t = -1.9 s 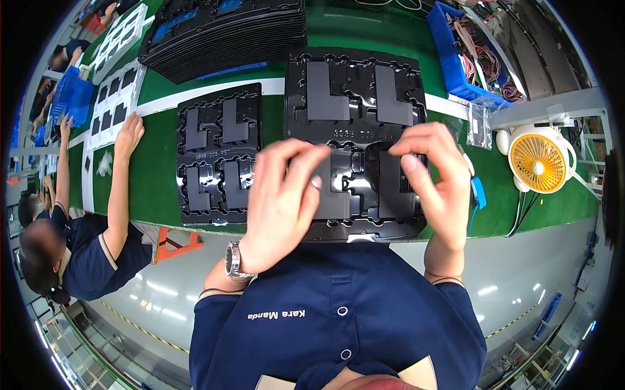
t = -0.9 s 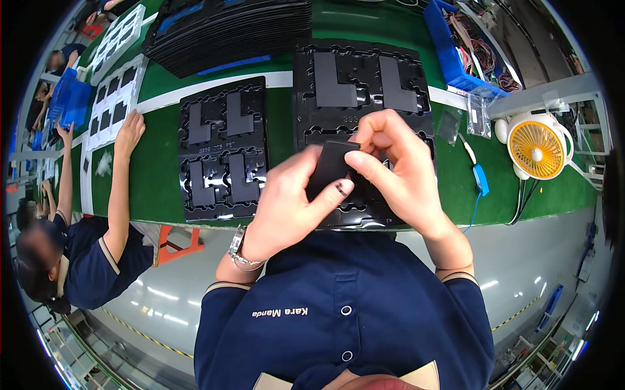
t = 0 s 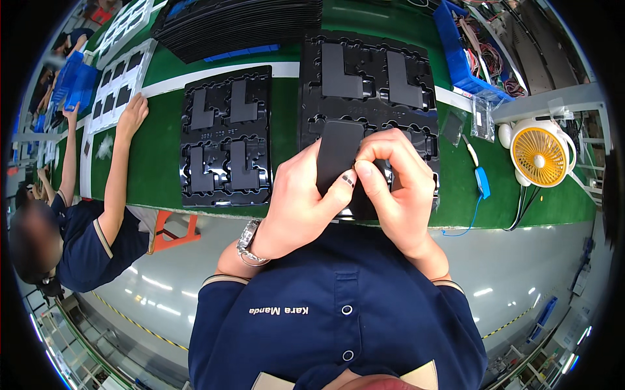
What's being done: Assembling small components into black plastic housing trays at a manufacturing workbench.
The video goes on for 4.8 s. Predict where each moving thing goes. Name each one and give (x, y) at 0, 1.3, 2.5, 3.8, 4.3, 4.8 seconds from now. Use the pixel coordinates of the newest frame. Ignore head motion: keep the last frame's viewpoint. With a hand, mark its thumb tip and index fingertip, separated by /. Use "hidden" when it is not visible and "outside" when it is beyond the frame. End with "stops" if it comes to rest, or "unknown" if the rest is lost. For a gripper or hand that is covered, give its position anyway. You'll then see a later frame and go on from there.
black L-shaped component: (340, 164) (333, 182) hidden hidden (341, 152) (341, 152)
black L-shaped component: (405, 166) (405, 166) (352, 165) (345, 167) (347, 195) (427, 156)
left hand: (352, 173)/(345, 159) (342, 164)/(358, 187) (371, 178)/(367, 173) (360, 181)/(351, 171) (355, 164)/(363, 216) (301, 148)/(287, 120)
right hand: (357, 162)/(364, 158) (412, 143)/(413, 143) (385, 148)/(389, 134) (366, 168)/(365, 166) (376, 158)/(382, 156) (446, 126)/(438, 114)

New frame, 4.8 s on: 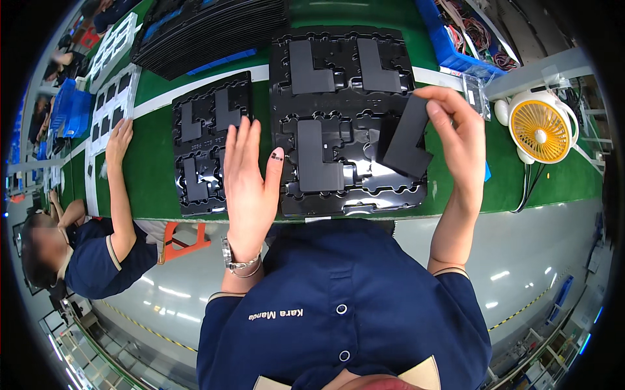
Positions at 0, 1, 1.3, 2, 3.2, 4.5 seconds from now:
black plastic tray: (344, 112) (207, 152) (210, 148) (219, 145) (213, 146) (213, 146)
black L-shaped component: (315, 161) (186, 206) (192, 190) (198, 184) (190, 182) (190, 182)
black L-shaped component: (407, 142) (239, 190) (234, 176) (240, 175) (208, 163) (208, 163)
black L-shaped component: hidden (308, 72) (308, 72) (313, 69) (277, 103) (280, 100)
left hand: (277, 151)/(261, 125) (167, 210)/(161, 191) (174, 193)/(169, 184) (183, 185)/(175, 175) (292, 112)/(295, 101) (298, 105)/(305, 102)
right hand: (426, 108)/(415, 96) (329, 61)/(325, 51) (319, 54)/(321, 40) (320, 44)/(317, 31) (299, 98)/(302, 97) (300, 81)/(302, 85)

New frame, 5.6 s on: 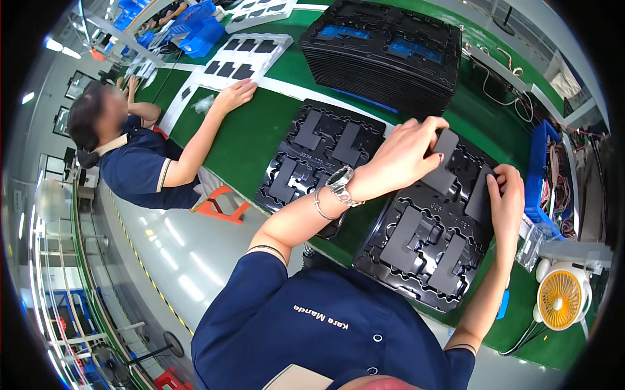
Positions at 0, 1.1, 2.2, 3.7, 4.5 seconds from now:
black L-shaped component: (479, 196) (415, 173) (415, 186) (501, 184) (479, 197)
left hand: (437, 158)/(439, 132) (432, 189)/(431, 186) (431, 197)/(428, 184) (404, 215)/(410, 208) (397, 245)/(418, 227)
right hand: (493, 177)/(500, 174) (454, 177)/(455, 168) (440, 187)/(440, 186) (522, 167)/(522, 153) (488, 253)/(486, 248)

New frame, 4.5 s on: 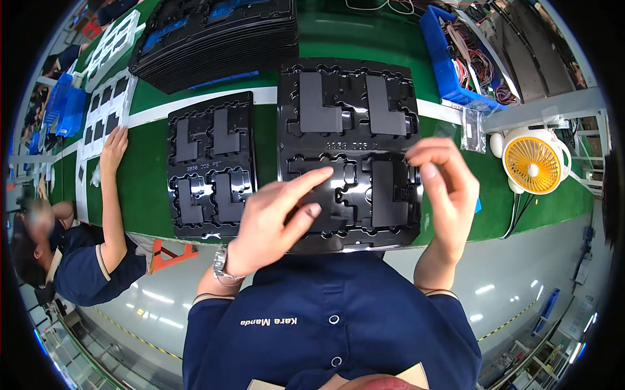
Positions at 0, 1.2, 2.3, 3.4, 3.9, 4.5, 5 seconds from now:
black L-shaped component: (317, 203) (308, 207) (312, 211) (305, 209) (324, 217) (332, 239) (327, 244)
left hand: (314, 208)/(324, 178) (324, 213)/(313, 167) (324, 220)/(305, 171) (302, 195)/(284, 149) (321, 198)/(310, 152) (334, 216)/(332, 162) (327, 228)/(325, 173)
right hand: (422, 166)/(416, 161) (333, 201)/(334, 200) (331, 208)/(335, 204) (361, 200)/(361, 199) (357, 205)/(355, 202) (337, 240)/(350, 241) (338, 247)/(337, 243)

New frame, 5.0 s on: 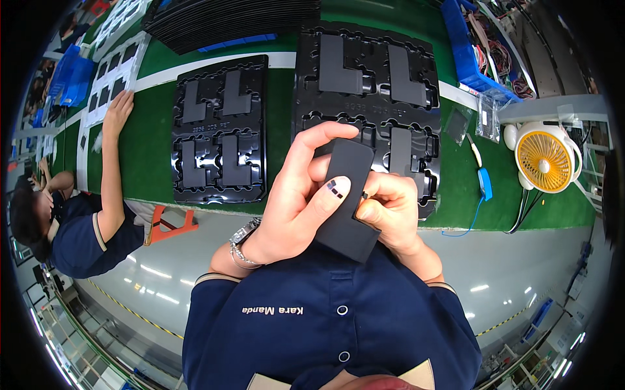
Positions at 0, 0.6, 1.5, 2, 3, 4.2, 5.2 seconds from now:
black plastic tray: (367, 111) (367, 111) (367, 111) (367, 111) (367, 111) (367, 111) (279, 134)
black L-shaped component: (336, 68) (336, 68) (336, 68) (336, 68) (336, 68) (336, 68) (234, 81)
black L-shaped component: (403, 78) (403, 78) (403, 78) (403, 78) (403, 78) (403, 78) (311, 70)
black L-shaped component: (346, 202) (334, 155) hidden hidden hidden (333, 163) (225, 187)
black L-shaped component: (401, 157) (401, 157) (348, 165) (342, 160) (346, 164) (403, 168) (296, 200)
left hand: (344, 186)/(346, 129) (331, 148)/(327, 114) (364, 173)/(361, 157) (354, 171)/(354, 156) (358, 176)/(355, 160) (298, 144)/(288, 114) (200, 180)/(202, 144)
right hand: (354, 210)/(352, 208) (412, 137)/(417, 133) (391, 144)/(394, 122) (364, 161)/(366, 160) (368, 159)/(368, 156) (426, 137)/(421, 126) (433, 102)/(427, 96)

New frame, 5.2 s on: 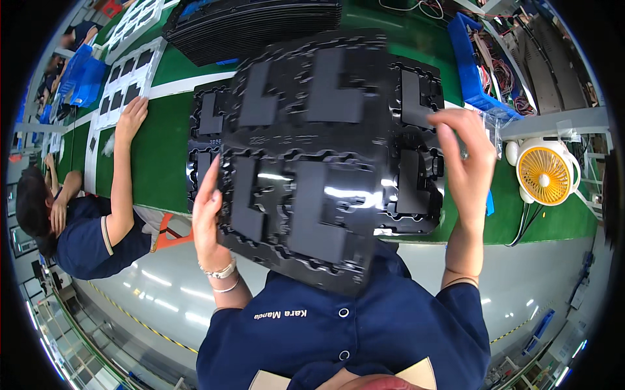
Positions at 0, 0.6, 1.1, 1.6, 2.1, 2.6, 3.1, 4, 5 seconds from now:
black plastic tray: (298, 151) (234, 139) stops
black L-shaped component: (256, 97) (209, 111) (204, 116) (205, 110) (204, 117) stops
black L-shaped component: (330, 92) (253, 105) (246, 104) (249, 104) (247, 112) stops
black L-shaped component: (244, 200) (206, 176) (211, 180) (205, 172) (203, 178) stops
black L-shaped component: (311, 214) (253, 175) (255, 171) (249, 172) (245, 178) stops
black L-shaped component: hidden (360, 91) (363, 87) (365, 86) (368, 88) (370, 88) (321, 128) (323, 126) (328, 143)
left hand: (219, 192)/(220, 156) (190, 173)/(184, 156) (194, 177)/(185, 162) (189, 171)/(183, 155) (197, 172)/(184, 154) (207, 163)/(187, 142) (332, 145)/(331, 129) (334, 138)/(329, 111) (326, 126)/(343, 149)
right hand: (442, 126)/(436, 120) (363, 72)/(370, 61) (371, 61)/(371, 48) (375, 63)/(373, 49) (379, 62)/(377, 49) (383, 59)/(381, 46) (329, 96)/(321, 69) (339, 124)/(344, 120) (348, 98)/(346, 103)

